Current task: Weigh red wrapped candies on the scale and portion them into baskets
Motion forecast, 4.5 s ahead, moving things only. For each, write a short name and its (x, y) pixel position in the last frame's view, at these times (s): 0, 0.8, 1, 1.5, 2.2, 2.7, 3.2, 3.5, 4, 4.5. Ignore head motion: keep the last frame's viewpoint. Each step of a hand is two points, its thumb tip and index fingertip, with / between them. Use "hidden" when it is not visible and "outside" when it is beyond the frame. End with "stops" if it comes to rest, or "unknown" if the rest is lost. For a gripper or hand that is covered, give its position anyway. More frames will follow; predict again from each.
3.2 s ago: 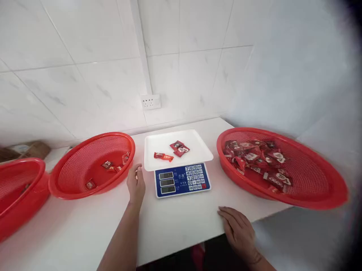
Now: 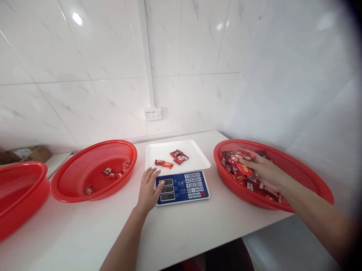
bright red patterned candy packet: hidden (224, 159) (223, 159) (226, 164) (177, 187) (174, 187) (170, 179) (174, 183) (184, 166) (179, 167)
small white and red candy: hidden hidden hidden hidden hidden hidden (176, 186) (181, 196) (186, 201) (192, 206)
red candy with gold lettering: hidden (232, 171) (231, 170) (234, 176) (197, 189) (173, 197) (167, 193) (166, 193) (164, 194) (181, 224)
left hand: (161, 181)/(161, 172) (160, 181)/(160, 173) (160, 181)/(160, 173) (159, 181)/(159, 172) (176, 189)/(178, 180) (172, 183)/(174, 183) (168, 181)/(169, 176) (174, 186)/(171, 183) (164, 180)/(162, 173) (192, 208)/(196, 208)
right hand: (238, 159)/(237, 149) (222, 163)/(223, 149) (221, 161)/(222, 149) (225, 163)/(224, 153) (176, 192)/(172, 177) (180, 198)/(171, 179) (178, 185)/(175, 177) (176, 188)/(175, 180) (186, 164)/(186, 162) (192, 198)/(190, 193)

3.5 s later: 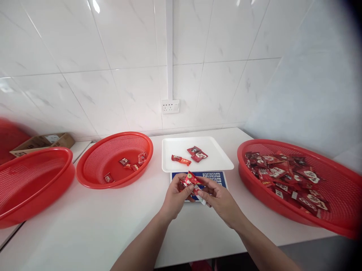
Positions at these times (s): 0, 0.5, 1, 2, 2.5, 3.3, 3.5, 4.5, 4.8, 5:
bright red patterned candy packet: (191, 180) (202, 163) (196, 164) (196, 164) (196, 164) (196, 164) (196, 164) (196, 164) (201, 164) (197, 158)
small white and red candy: (200, 196) (205, 201) (212, 208) (204, 201) (209, 160) stops
red candy with gold lettering: (185, 191) (183, 192) (202, 226) (199, 204) (197, 195) (210, 186) (181, 246) (223, 229) stops
left hand: (196, 185)/(191, 181) (184, 177)/(180, 170) (216, 212)/(218, 211) (212, 203)/(209, 201) (203, 201)/(201, 181) (190, 183)/(194, 190) (188, 181)/(192, 188) (201, 159)/(194, 147) (211, 163)/(203, 150) (206, 161)/(199, 147)
right hand: (197, 188)/(194, 179) (209, 163)/(207, 160) (215, 201)/(211, 194) (212, 202)/(208, 200) (211, 178)/(209, 170) (211, 186)/(212, 192) (189, 216)/(192, 220) (227, 221)/(227, 230) stops

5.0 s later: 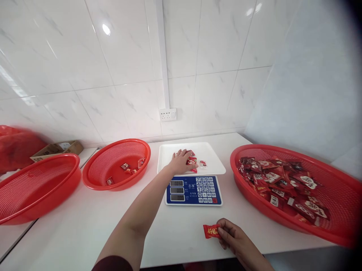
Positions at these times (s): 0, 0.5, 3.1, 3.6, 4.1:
left hand: (199, 165)/(193, 153) (202, 166)/(200, 161) (195, 218)/(199, 222) (196, 220)/(200, 223) (197, 224)/(201, 224)
right hand: (216, 224)/(219, 234) (218, 225)/(219, 234) (278, 188)/(279, 192) unknown

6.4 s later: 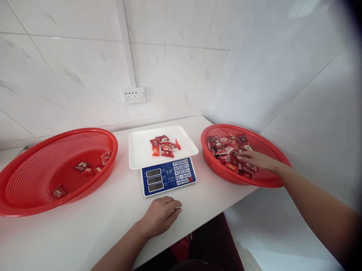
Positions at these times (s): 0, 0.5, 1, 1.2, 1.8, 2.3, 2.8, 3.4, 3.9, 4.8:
dark red and white candy: hidden hidden (233, 153) (218, 137) (171, 141) stops
red plastic basket: outside outside outside outside outside outside outside outside (43, 184) (64, 179)
left hand: (178, 209)/(181, 208) (177, 208)/(181, 208) (177, 208)/(181, 208) (178, 209)/(181, 208) (178, 208)/(181, 208) (180, 211)/(182, 209) (137, 177)/(131, 175) (131, 184)/(120, 178) (102, 176)/(96, 172) (168, 146)/(163, 139)
right hand: (239, 159)/(243, 157) (242, 167)/(240, 166) (231, 157)/(236, 154) (220, 139)/(221, 138) (191, 145)/(188, 140) (200, 180)/(199, 182) (197, 181)/(197, 170) (198, 180)/(198, 169) (197, 181)/(196, 171) (198, 182)/(195, 173)

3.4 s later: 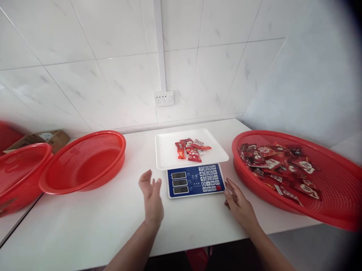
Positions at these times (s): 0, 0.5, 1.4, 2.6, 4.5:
red candy with gold lettering: (205, 148) (205, 148) (205, 148) (205, 148) (123, 151)
red plastic basket: (84, 162) (98, 165) (105, 166) stops
left hand: (156, 178)/(147, 172) (133, 166)/(129, 163) (194, 148)/(189, 141) (196, 152)/(189, 138) (131, 152)/(127, 149)

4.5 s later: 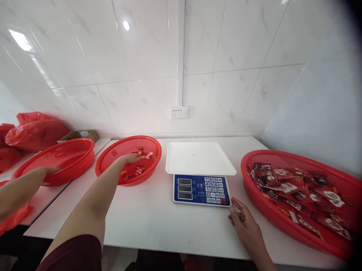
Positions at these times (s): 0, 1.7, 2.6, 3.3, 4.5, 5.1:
red and white candy packet: hidden hidden (294, 174) (192, 156) (186, 157) (186, 157)
small red candy packet: hidden hidden (318, 182) (203, 156) (200, 159) (200, 159)
left hand: (146, 154)/(144, 151) (148, 147)/(156, 143) (169, 154)/(175, 151) (192, 160)/(192, 153) (173, 149)/(166, 137) (174, 150)/(169, 138)

